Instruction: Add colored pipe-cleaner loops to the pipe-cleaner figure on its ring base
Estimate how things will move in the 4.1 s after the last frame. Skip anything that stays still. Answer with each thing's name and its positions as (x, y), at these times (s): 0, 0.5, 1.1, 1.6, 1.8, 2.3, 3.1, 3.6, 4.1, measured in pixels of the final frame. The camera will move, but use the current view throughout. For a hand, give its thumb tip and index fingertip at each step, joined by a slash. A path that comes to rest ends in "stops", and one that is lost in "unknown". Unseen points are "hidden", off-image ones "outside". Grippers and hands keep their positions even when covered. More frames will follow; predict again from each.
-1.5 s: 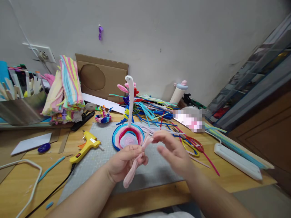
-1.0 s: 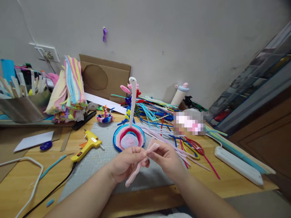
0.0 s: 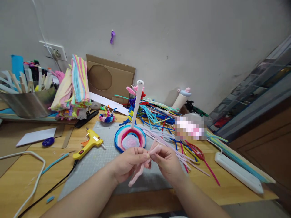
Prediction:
pale pink pipe-cleaner loop bundle: (141, 166) (139, 162) (142, 171) (143, 169) (143, 169) (140, 160) (154, 167) (153, 133) (139, 144)
left hand: (150, 154)/(148, 164) (149, 147)/(145, 156) (149, 162)/(148, 168) (155, 157)/(147, 160) (155, 157)/(149, 161) (149, 146)/(145, 152) (149, 145)/(146, 148) (149, 147)/(144, 148) (140, 137)/(140, 138)
right hand: (151, 155)/(150, 158) (152, 152)/(148, 151) (151, 164)/(148, 159) (152, 158)/(154, 158) (153, 157)/(155, 158) (150, 145)/(146, 146) (147, 150)/(146, 154) (147, 146)/(146, 146) (140, 154)/(141, 157)

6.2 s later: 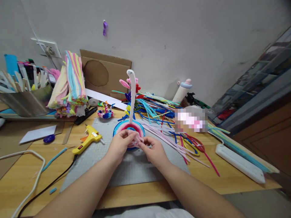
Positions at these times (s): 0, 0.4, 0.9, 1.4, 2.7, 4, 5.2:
pale pink pipe-cleaner loop bundle: (136, 139) (139, 144) (139, 144) (141, 142) (133, 138) (134, 136) (133, 133)
left hand: (137, 132)/(137, 135) (137, 134)/(137, 136) (137, 133)/(136, 136) (140, 136)/(140, 139) (130, 128)/(131, 131) (141, 139)/(139, 139) (140, 136)/(139, 139)

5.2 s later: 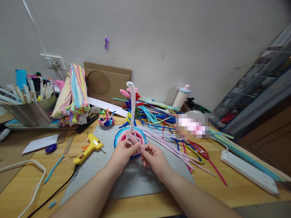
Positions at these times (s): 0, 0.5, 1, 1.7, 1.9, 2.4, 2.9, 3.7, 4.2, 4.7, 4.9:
pale pink pipe-cleaner loop bundle: (135, 141) (134, 143) (135, 143) (139, 138) (140, 138) (139, 140) (136, 144) (135, 143) (135, 144) (134, 148) (134, 144)

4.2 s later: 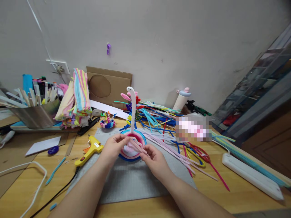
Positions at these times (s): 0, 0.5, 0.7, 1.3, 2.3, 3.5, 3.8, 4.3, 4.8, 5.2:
pale pink pipe-cleaner loop bundle: (135, 146) (134, 150) (135, 146) (137, 149) (143, 154) (133, 145) (133, 146) (136, 145) stops
left hand: (130, 137)/(130, 140) (130, 138)/(133, 143) (130, 137)/(130, 141) (135, 142)/(135, 142) (142, 148)/(141, 148) (141, 148)/(141, 148) (145, 151)/(143, 153) (142, 147)/(142, 148) (140, 146)/(141, 146) (141, 148)/(142, 149)
right hand: (140, 153)/(141, 154) (139, 156)/(141, 160) (140, 153)/(141, 157) (142, 151)/(140, 154) (143, 152)/(143, 154) (142, 151)/(142, 153) (142, 151)/(142, 154) (142, 150)/(143, 152) (142, 150)/(142, 152) (142, 151)/(141, 155)

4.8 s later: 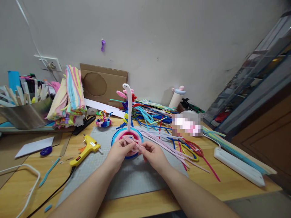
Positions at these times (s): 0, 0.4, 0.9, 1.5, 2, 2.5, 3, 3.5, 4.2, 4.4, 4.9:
left hand: (137, 143)/(137, 143) (138, 145)/(139, 146) (140, 146)/(138, 149) (136, 142)/(137, 142) (136, 143)/(139, 143) (136, 143)/(138, 143) (125, 134)/(125, 136) (126, 134)/(127, 134) (138, 144)/(137, 146) (137, 143)/(136, 145) (138, 149)/(139, 151)

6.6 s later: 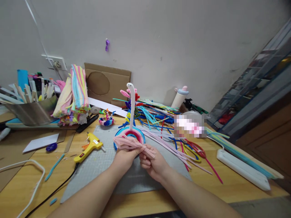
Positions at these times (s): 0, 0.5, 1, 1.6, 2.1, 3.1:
pale pink pipe-cleaner loop bundle: (132, 144) (130, 145) (131, 143) (134, 143) (138, 153) (141, 170)
left hand: (144, 146)/(141, 147) (140, 143)/(139, 144) (143, 147)/(141, 148) (141, 146)/(142, 146) (128, 132)/(132, 132) (149, 164)/(149, 168)
right hand: (141, 148)/(143, 151) (138, 151)/(139, 154) (145, 148)/(143, 150) (145, 148)/(142, 143) (150, 151)/(149, 149) (149, 163)/(143, 159)

